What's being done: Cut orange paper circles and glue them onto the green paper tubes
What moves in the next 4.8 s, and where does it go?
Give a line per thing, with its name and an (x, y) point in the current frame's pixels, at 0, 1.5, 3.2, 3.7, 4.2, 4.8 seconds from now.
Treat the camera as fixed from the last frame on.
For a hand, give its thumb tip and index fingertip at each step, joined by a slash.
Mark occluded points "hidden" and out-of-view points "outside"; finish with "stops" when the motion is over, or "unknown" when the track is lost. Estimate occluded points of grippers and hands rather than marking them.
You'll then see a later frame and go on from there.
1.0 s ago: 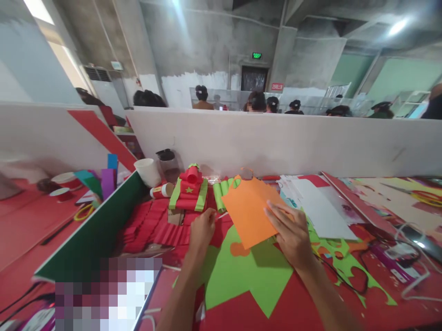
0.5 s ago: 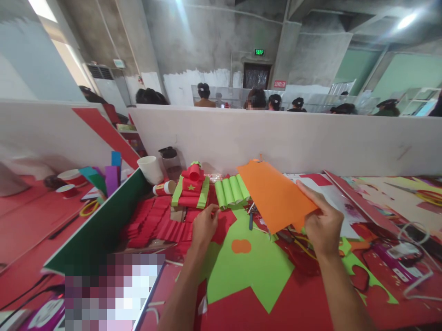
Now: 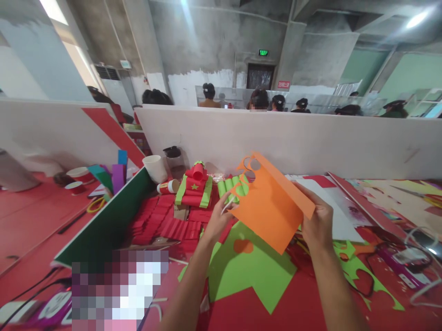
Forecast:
orange paper sheet with circular cutouts: (271, 202) hidden hidden (346, 187) (290, 188) (326, 187)
thin white stick: (227, 206) (271, 182) hidden (248, 170) hidden hidden
left hand: (240, 208)/(233, 190) (270, 188)/(274, 189) (242, 166)/(240, 162) (242, 165)/(244, 161) (282, 228)/(277, 233) (227, 202)/(229, 196)

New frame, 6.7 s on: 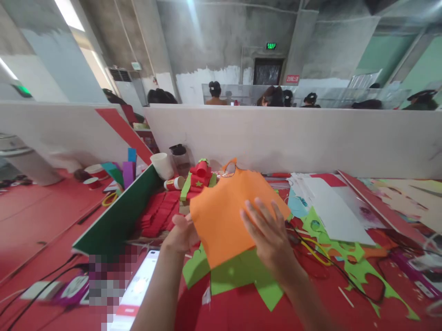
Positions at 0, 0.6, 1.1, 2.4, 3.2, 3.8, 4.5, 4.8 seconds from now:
orange paper sheet with circular cutouts: (233, 213) (215, 267) (221, 282) (224, 291) (226, 292) (228, 280) (231, 264) (229, 261)
left hand: (184, 214)/(221, 206) (203, 220)/(209, 217) (217, 226)/(218, 229) (222, 235)/(224, 233) (222, 234)/(226, 232) (226, 228)/(233, 224) (248, 251)/(250, 244) (246, 249)/(251, 246)
right hand: (262, 230)/(242, 214) (268, 253)/(251, 194) (237, 245)/(233, 227) (248, 249)/(243, 235) (257, 246)/(244, 238) (255, 241)/(253, 235) (254, 223)/(253, 219) (252, 222)/(252, 222)

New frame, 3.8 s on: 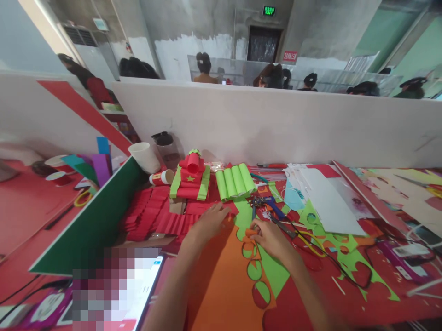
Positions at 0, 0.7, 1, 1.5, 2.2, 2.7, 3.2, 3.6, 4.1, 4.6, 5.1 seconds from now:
orange paper sheet with circular cutouts: (227, 279) (236, 260) (231, 255) (218, 250) (235, 283) (227, 285) (229, 280) (240, 278) (257, 279) (255, 275) (250, 272)
left hand: (223, 226)/(230, 220) (246, 249)/(248, 242) (244, 248)/(249, 243) (243, 250)/(248, 246) (249, 235)/(246, 239) (208, 230)/(207, 230) (206, 233)/(206, 232) (224, 225)/(223, 212) (229, 236)/(231, 223) (229, 251)/(236, 239) (228, 260)/(237, 239)
right hand: (252, 237)/(250, 232) (253, 221)/(251, 217) (250, 220)/(250, 220) (253, 217)/(250, 218) (256, 214)/(255, 216) (242, 232)/(247, 235) (241, 230)/(242, 239) (247, 226)/(251, 231) (261, 233)/(266, 237) (246, 213)/(248, 221) (234, 227)/(228, 226)

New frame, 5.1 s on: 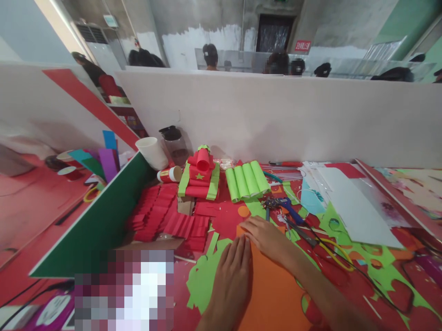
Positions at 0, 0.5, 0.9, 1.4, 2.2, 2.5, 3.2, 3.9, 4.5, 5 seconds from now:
orange paper sheet with circular cutouts: (271, 287) (271, 271) stops
orange paper circle: hidden hidden hidden hidden (253, 241) (250, 242) (243, 234) hidden hidden hidden
left hand: (241, 267)/(250, 244) (240, 267)/(251, 244) (241, 252)/(249, 244) (235, 239)/(245, 234) (237, 248)/(252, 240) (232, 249)/(250, 234) (238, 237)/(238, 220) (228, 246)/(242, 242) (233, 255)/(246, 249) (233, 251)/(247, 246)
right hand: (248, 231)/(241, 230) (257, 240)/(246, 237) (274, 231)/(263, 229) (277, 225)/(271, 225) (260, 240)/(250, 240) (257, 240)/(249, 237) (250, 235)/(247, 232) (258, 243)/(243, 235) (263, 231)/(252, 223) (292, 213)/(290, 207)

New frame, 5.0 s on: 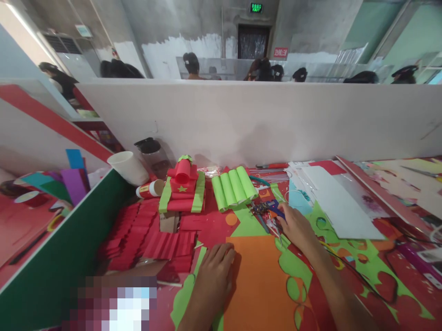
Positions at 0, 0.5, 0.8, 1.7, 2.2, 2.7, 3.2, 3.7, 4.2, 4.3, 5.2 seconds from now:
orange paper sheet with circular cutouts: (257, 287) (257, 287) (257, 287) (257, 287) (257, 287) (257, 287) (270, 284) stops
blue-handled punch pliers: (274, 209) (298, 193) (287, 193) stops
gray pen: (261, 222) (261, 222) (261, 222) (257, 210) (244, 234) (248, 233) (254, 222) (249, 220) (246, 226) (254, 222) (262, 217)
small gray pen cap: hidden hidden hidden (254, 205) (240, 232) (244, 232) (250, 220) (246, 217) (236, 223) (233, 224) (209, 227)
left hand: (222, 267)/(237, 259) (223, 266)/(237, 259) (225, 264)/(237, 256) (222, 270)/(238, 255) (230, 271)/(240, 258) (231, 270)/(240, 260) (247, 265)/(248, 249) (243, 261)/(247, 248) (236, 225)/(236, 228) (226, 222)/(225, 227) (244, 253)/(247, 248)
right hand: (280, 217)/(278, 211) (304, 204)/(306, 199) (295, 203)/(295, 199) (259, 216)/(261, 218) (244, 241)/(245, 239) (249, 251)/(253, 241) (257, 238)/(252, 224) (248, 219)/(244, 225) (242, 228)/(238, 224) (247, 225)/(243, 216) (255, 219)/(252, 217)

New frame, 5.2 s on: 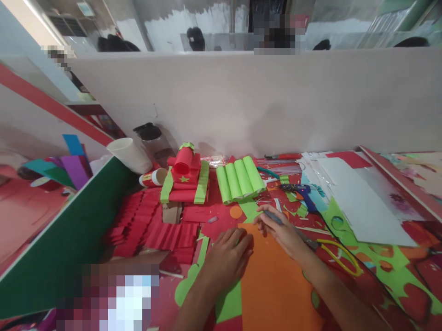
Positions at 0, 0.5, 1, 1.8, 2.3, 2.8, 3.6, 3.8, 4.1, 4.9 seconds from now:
gray pen: (272, 217) (269, 217) (266, 219) (267, 220) (267, 220) (266, 220) (265, 222) stops
left hand: (249, 250)/(252, 244) (251, 251)/(255, 237) (251, 250)/(254, 240) (250, 248)/(254, 242) (250, 248)/(254, 240) (248, 246)/(254, 238) (242, 241)/(253, 235) (237, 244)/(252, 238) stops
right hand: (262, 215)/(259, 212) (253, 218)/(255, 222) (253, 222)/(255, 225) (255, 223)/(259, 227) (257, 225)/(261, 229) (256, 227)/(260, 231) (256, 229)/(260, 234) (256, 228)/(260, 233) (256, 231)/(259, 235) (254, 232)/(258, 236)

